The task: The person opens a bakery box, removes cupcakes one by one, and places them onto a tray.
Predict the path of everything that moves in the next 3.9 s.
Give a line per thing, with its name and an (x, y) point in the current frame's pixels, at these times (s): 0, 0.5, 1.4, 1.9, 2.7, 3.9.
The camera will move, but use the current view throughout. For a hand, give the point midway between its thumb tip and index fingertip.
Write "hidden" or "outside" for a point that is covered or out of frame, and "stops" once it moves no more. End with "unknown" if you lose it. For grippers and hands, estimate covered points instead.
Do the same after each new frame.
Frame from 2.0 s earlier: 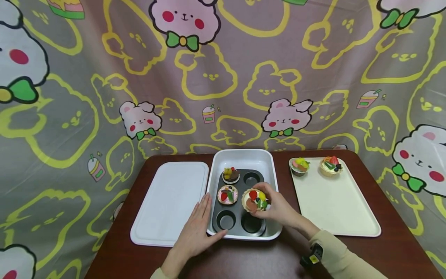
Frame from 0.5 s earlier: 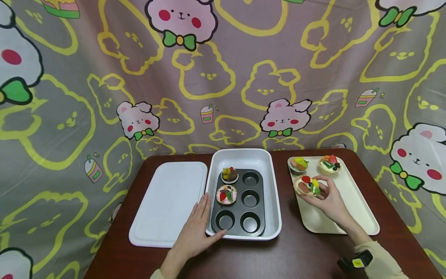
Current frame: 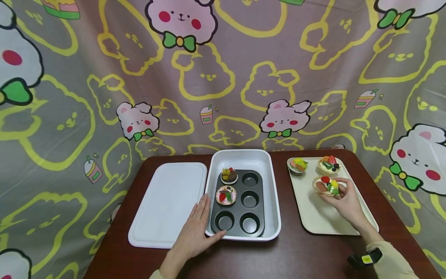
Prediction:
cream tart with red, yellow and green fruit: (327, 187) (337, 188) stops
right hand: (328, 188) (338, 189) (339, 187) (340, 184) (263, 169) (227, 175)

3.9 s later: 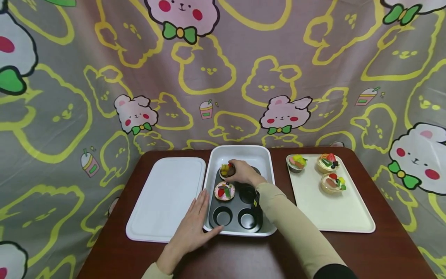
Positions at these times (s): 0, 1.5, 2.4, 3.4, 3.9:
chocolate cupcake with yellow fruit: (227, 170) (233, 162) (253, 164) (295, 175) (304, 181)
right hand: (227, 171) (231, 164) (251, 165) (293, 175) (303, 182)

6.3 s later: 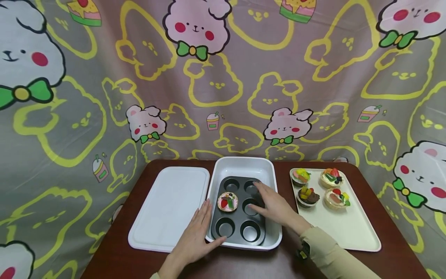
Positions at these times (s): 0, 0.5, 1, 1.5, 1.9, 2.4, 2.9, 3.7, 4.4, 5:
pink tart with strawberry and leaf: (227, 202) (227, 202) (227, 203) (226, 204) (226, 204) (231, 198) (236, 195) (265, 197) (311, 208) (345, 216)
right hand: (252, 195) (230, 202) (227, 203) (228, 204) (227, 205) (231, 199) (238, 195) (269, 198) (316, 210) (347, 218)

